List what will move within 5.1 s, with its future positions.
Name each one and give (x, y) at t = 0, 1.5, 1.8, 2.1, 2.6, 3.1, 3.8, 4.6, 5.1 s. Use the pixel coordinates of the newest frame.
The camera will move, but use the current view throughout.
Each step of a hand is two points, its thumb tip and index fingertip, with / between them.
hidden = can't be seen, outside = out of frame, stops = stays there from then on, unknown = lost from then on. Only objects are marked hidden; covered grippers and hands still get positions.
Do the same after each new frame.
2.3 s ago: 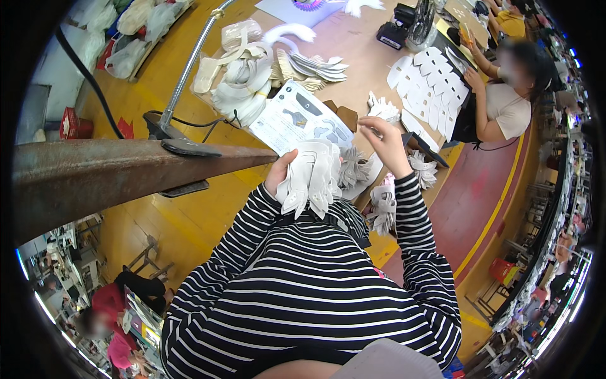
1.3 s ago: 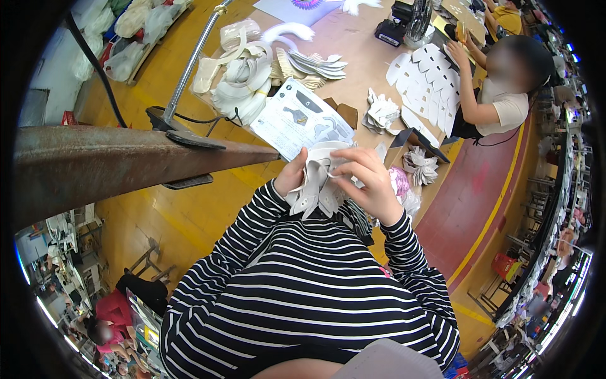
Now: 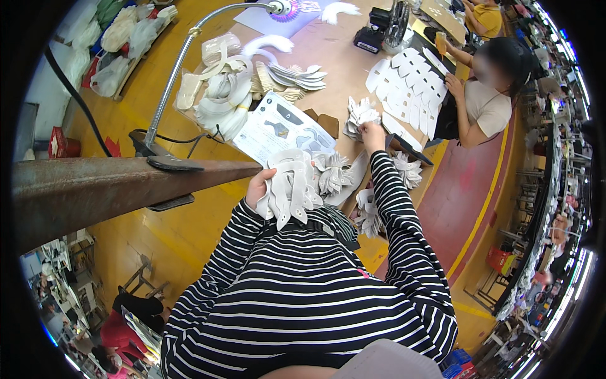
left hand: (275, 168)/(298, 162) (286, 164)/(310, 150) (283, 163)/(305, 148) (283, 169)/(305, 149) (287, 164)/(310, 146) (286, 164)/(311, 146) (277, 161)/(298, 142) (288, 169)/(309, 147) (292, 156)/(315, 145)
right hand: (364, 130)/(361, 129) (377, 127)/(374, 123) (369, 112)/(370, 109) (327, 142)/(327, 135) (330, 172)/(326, 162) (332, 186)/(330, 177) (377, 101)/(374, 93) (321, 168)/(321, 158) (311, 186)/(311, 178)

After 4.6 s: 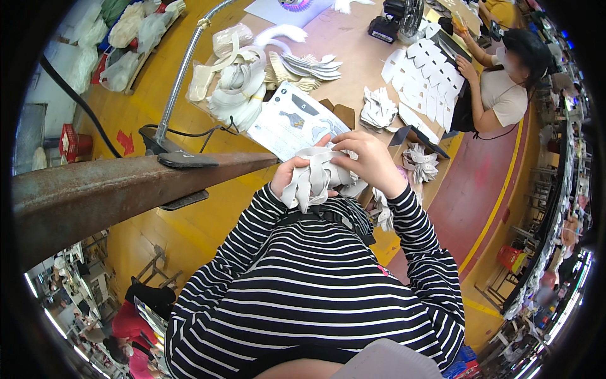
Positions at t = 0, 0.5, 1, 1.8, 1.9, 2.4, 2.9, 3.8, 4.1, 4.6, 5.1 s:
stack of white cut shoe pieces: (313, 176) (311, 180) (313, 169) (310, 161) (309, 163) (320, 161) (325, 164) (281, 167) (286, 166) (305, 113) hidden
bunch of white cut shoe pieces: (378, 109) (378, 109) (378, 109) (378, 109) (378, 109) (378, 109) (378, 109) (378, 109) (381, 104) (388, 108) (342, 176)
left hand: (305, 161)/(327, 138) (310, 147)/(333, 136) (302, 151)/(324, 127) (315, 170)/(313, 126) (316, 171)/(312, 126) (303, 134)/(329, 127) (317, 143)/(331, 136) (277, 156)/(286, 151) (282, 155)/(291, 150) (298, 113)/(303, 97) (338, 191)/(349, 134)
right hand: (339, 160)/(339, 150) (329, 178)/(330, 170) (347, 202)/(336, 189) (381, 120)/(381, 117) (374, 125)/(374, 119) (344, 161)/(347, 153) (356, 154)/(354, 142) (364, 134)/(373, 113) (371, 119)/(375, 112) (395, 115)/(393, 108) (350, 159)/(342, 140)

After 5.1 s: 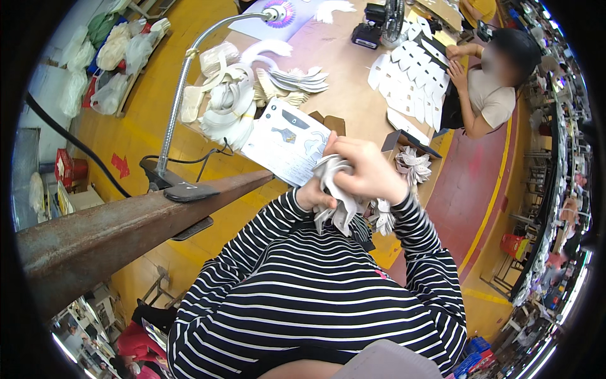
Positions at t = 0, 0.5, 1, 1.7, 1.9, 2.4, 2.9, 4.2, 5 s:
bunch of white cut shoe pieces: (335, 192) (283, 198) (282, 195) (350, 182) (354, 187) (350, 216) (351, 173) (418, 183) (422, 190)
rubber band: hidden hidden (290, 155) (389, 197) (420, 192) hidden hidden hidden hidden
left hand: (334, 204)/(340, 146) (290, 207)/(296, 187) (278, 201)/(289, 185) (337, 187)/(358, 172) (346, 197)/(364, 183) (349, 218)/(373, 194) (340, 181)/(367, 159) (340, 170)/(305, 161) (333, 179)/(332, 171)
right hand: (343, 172)/(333, 155) (282, 141)/(271, 136) (295, 153)/(295, 152) (425, 202)/(425, 204) (422, 192)/(424, 165) (357, 219)/(355, 177) (422, 206)/(420, 176) (413, 190)/(432, 187) (351, 174)/(356, 157)

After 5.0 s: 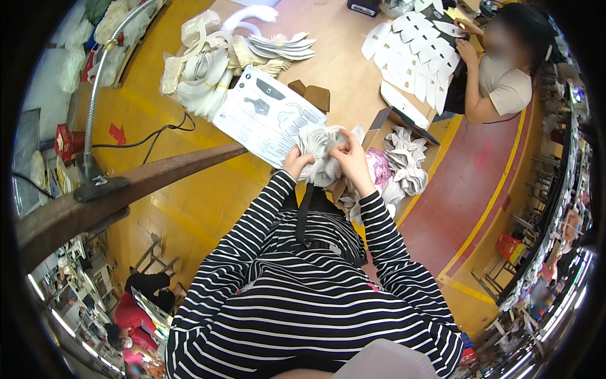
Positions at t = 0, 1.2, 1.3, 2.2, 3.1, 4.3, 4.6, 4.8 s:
fanned bundle of white shoe pieces: (321, 154) (252, 175) (265, 187) (207, 232) (86, 248) (88, 276) (93, 291) (89, 298)
left hand: (312, 156)/(313, 146) (241, 177)/(255, 164) (245, 188)/(270, 174) (194, 250)/(193, 227) (83, 258)/(84, 245) (92, 284)/(90, 279) (94, 296)/(92, 290) (91, 304)/(90, 298)
right hand: (331, 151)/(340, 133) (324, 215)/(345, 180) (300, 234)/(326, 193) (234, 163)/(232, 161) (80, 191)/(79, 191) (93, 236)/(93, 234) (92, 246)/(93, 244) (103, 247)/(104, 244)

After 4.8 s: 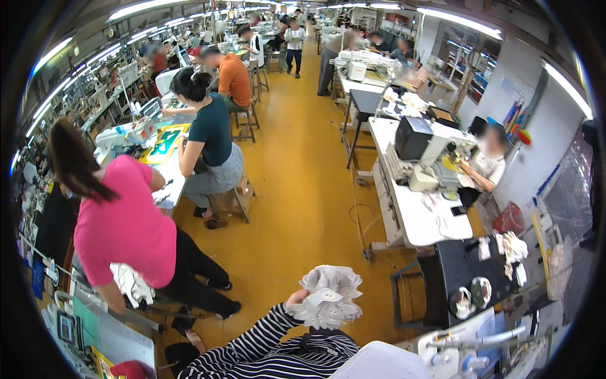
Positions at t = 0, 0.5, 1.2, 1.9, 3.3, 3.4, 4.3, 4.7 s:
fanned bundle of white shoe pieces: (328, 297) (281, 186) (315, 92) (308, 60) (296, 48) (296, 48) (276, 51) (272, 53)
left hand: (306, 287)/(330, 286) (268, 175)/(281, 176) (305, 88)/(317, 90) (305, 59)/(310, 59) (292, 48)/(297, 48) (292, 47)/(297, 48) (275, 50)/(275, 51) (271, 51)/(269, 55)
right hand: (352, 353)/(352, 354) (358, 205)/(354, 206) (341, 185)/(341, 188) (325, 97)/(323, 99) (328, 90)/(327, 92) (326, 88)/(325, 90) (279, 63)/(278, 64) (271, 57)/(269, 58)

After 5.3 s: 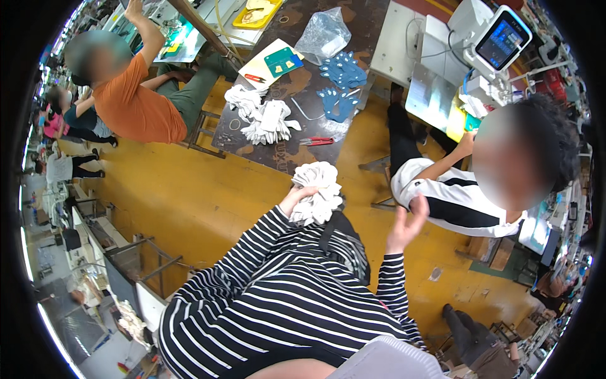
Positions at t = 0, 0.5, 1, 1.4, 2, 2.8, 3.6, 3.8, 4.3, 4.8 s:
fanned bundle of white shoe pieces: (315, 192) (338, 177) (333, 186) (342, 175) (341, 161) (343, 161) (375, 32) (367, 32) (359, 31) (359, 31)
white smartphone: (271, 117) (271, 117) (271, 117) (271, 117) (271, 117) (271, 117) (271, 117) (271, 117) (271, 117) (275, 130)
left hand: (314, 190)/(320, 179) (291, 150)/(285, 134) (270, 133)/(249, 103) (270, 141)/(248, 110) (270, 140)/(247, 112) (272, 136)/(252, 105) (260, 175)/(253, 164) (261, 189)/(254, 180) (267, 136)/(262, 129) (268, 143)/(260, 136)
right hand: (401, 206)/(419, 195) (359, 182)/(348, 170) (354, 194)/(344, 182) (364, 187)/(353, 176) (362, 179)/(350, 168) (365, 178)/(355, 169) (372, 32)/(395, 29) (355, 43)/(376, 31) (329, 100)/(327, 99) (281, 133)/(287, 127)

